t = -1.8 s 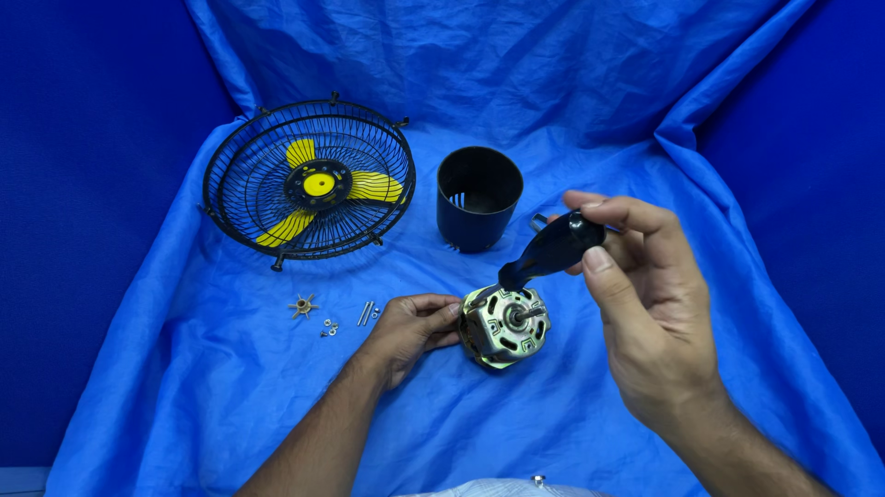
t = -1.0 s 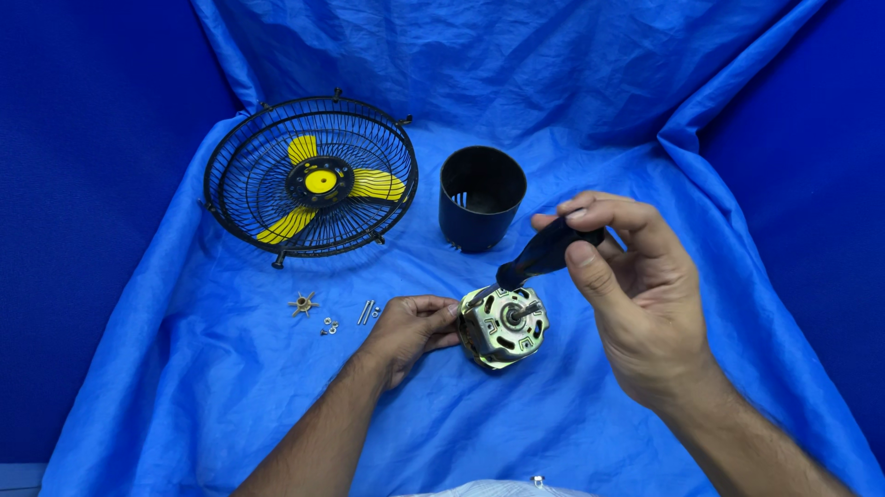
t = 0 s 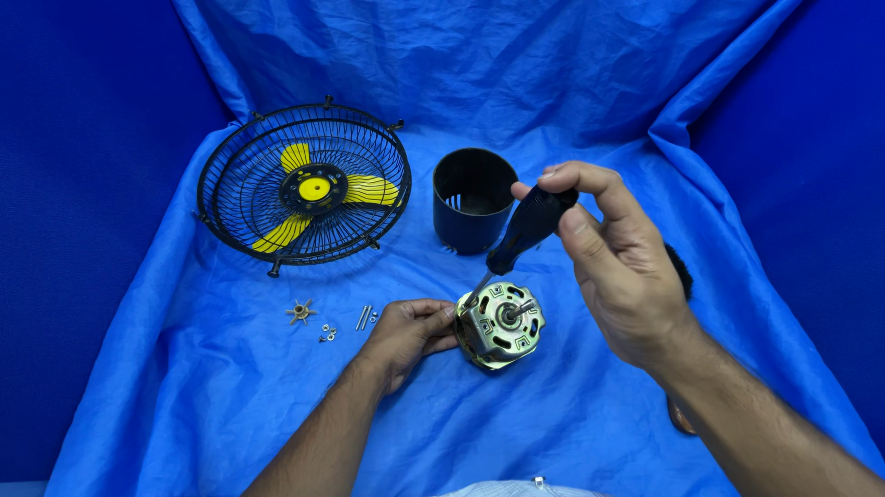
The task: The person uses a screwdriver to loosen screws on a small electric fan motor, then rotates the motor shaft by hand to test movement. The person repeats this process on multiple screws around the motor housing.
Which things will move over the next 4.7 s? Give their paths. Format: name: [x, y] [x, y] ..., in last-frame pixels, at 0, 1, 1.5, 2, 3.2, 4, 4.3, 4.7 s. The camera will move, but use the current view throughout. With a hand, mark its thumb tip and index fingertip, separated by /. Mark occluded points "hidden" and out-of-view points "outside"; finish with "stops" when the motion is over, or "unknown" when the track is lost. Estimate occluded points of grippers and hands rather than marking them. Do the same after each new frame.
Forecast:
black-handled screwdriver: [512, 246] [510, 240] [513, 242] [523, 251] [519, 255] [569, 238] [567, 264] [543, 300]
right hand: [566, 219]/[547, 191] [550, 196]/[540, 165] [546, 205]/[541, 167] [554, 220]/[577, 213] [529, 261]/[543, 194] [635, 196]/[657, 162] [657, 253]/[663, 250] [592, 300]/[596, 308]

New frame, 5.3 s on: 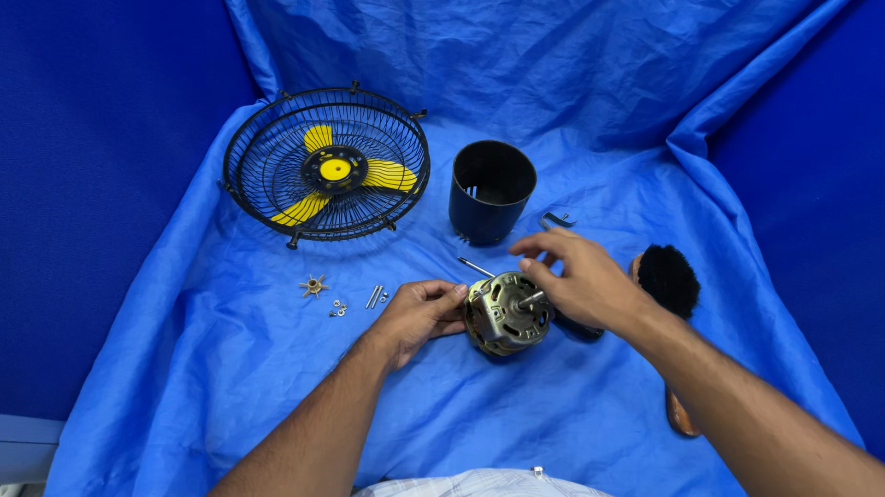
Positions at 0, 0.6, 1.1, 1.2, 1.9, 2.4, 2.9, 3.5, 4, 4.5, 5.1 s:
metal fan motor: [507, 315] [502, 320] [501, 316] [499, 315] [505, 313] [505, 313] [505, 313] [505, 313] [501, 305] [504, 317] [513, 247]
long silver screw: hidden hidden [469, 288] [468, 287] [461, 271] [429, 277] [400, 282] [404, 301] stops
left hand: [462, 287]/[471, 297] [460, 285]/[469, 296] [455, 283]/[464, 296] [454, 281]/[463, 296] [454, 270]/[454, 269] [408, 302]/[405, 292] [394, 283]/[388, 280] [388, 284]/[383, 261] [461, 272]/[458, 279] [514, 303]/[498, 302] [500, 250]/[513, 251]
right hand: [527, 267]/[518, 254] [483, 305]/[473, 300] [476, 279]/[467, 264] [476, 272]/[470, 261] [471, 267]/[472, 257] [470, 262]/[472, 254] [486, 233]/[478, 251] [534, 253]/[523, 253] [475, 342]/[517, 257] [485, 363]/[530, 275] [540, 285]/[559, 234]

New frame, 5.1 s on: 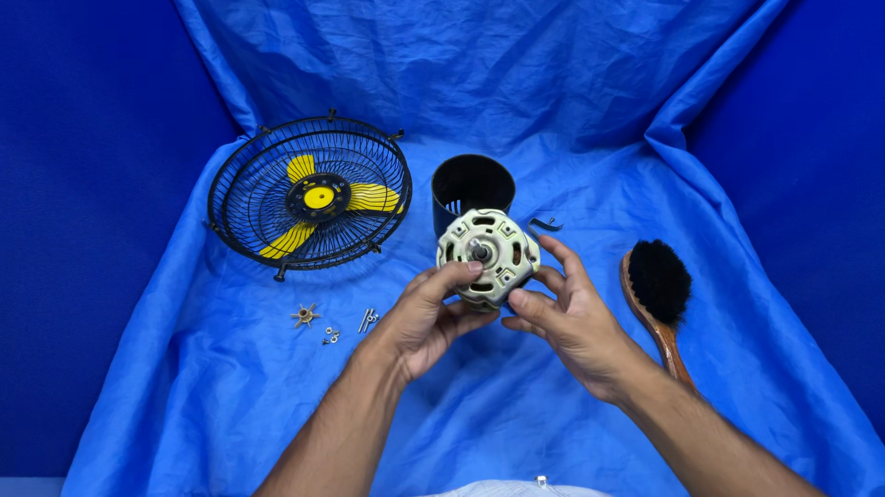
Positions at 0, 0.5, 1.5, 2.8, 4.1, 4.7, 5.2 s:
black-handled screwdriver: hidden hidden [569, 271] [568, 272] [520, 233] [509, 221] [506, 214]
metal fan motor: [487, 258] [504, 285] [477, 293] [490, 302] stops
left hand: [476, 263]/[493, 261] [510, 315]/[477, 261] [498, 307]/[448, 261] [455, 282]/[466, 270] [445, 287]/[457, 284] stops
right hand: [518, 293]/[536, 239] [520, 308]/[519, 243] [607, 284]/[605, 278] [596, 287]/[629, 238] [526, 193]/[534, 165] [500, 202]/[526, 153] [517, 167]/[525, 136]

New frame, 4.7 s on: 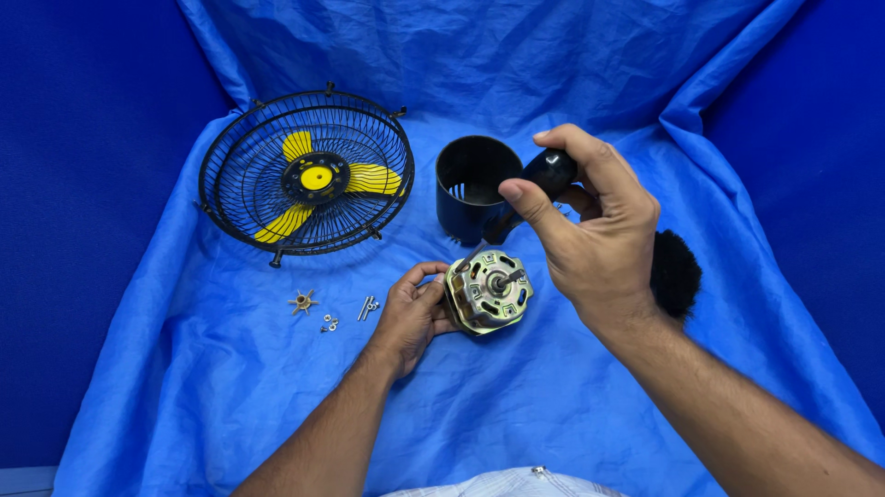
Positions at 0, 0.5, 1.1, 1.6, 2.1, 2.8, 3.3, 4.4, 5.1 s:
black-handled screwdriver: [514, 210] [512, 203] [495, 205] [508, 189] [491, 181] [493, 182] [490, 187] [487, 191] [496, 207]
right hand: [505, 189]/[534, 136] [524, 152]/[533, 118] [540, 118]/[509, 148] [540, 94]/[541, 131] [496, 93]/[524, 113] [517, 156]/[500, 132] [492, 100]/[511, 88] [532, 106]/[519, 89] [531, 138]/[531, 131]

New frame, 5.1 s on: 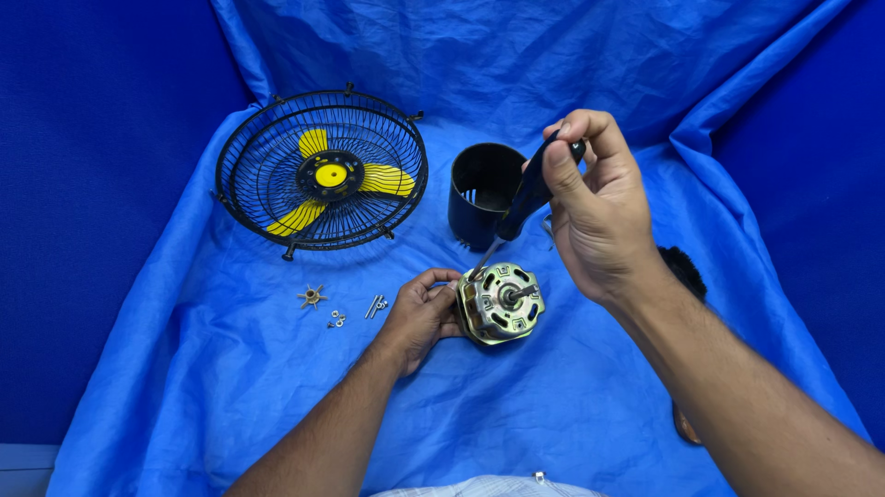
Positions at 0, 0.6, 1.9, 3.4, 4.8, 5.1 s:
right hand: [560, 143]/[560, 136] [582, 132]/[562, 118] [532, 149]/[519, 122] [577, 140]/[546, 120] [546, 145]/[586, 148] [581, 156]/[583, 127]

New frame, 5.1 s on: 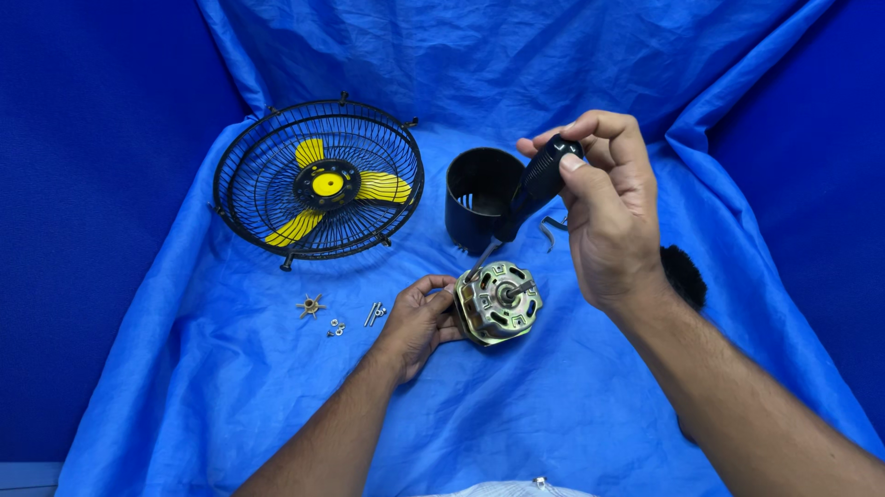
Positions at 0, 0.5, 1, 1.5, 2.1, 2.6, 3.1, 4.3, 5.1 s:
right hand: [569, 159]/[570, 130] [572, 145]/[557, 132] [557, 145]/[555, 107] [554, 150]/[545, 136] [556, 157]/[544, 141] [578, 161]/[545, 145] [571, 145]/[552, 120] [555, 163]/[543, 141] [578, 153]/[546, 143]

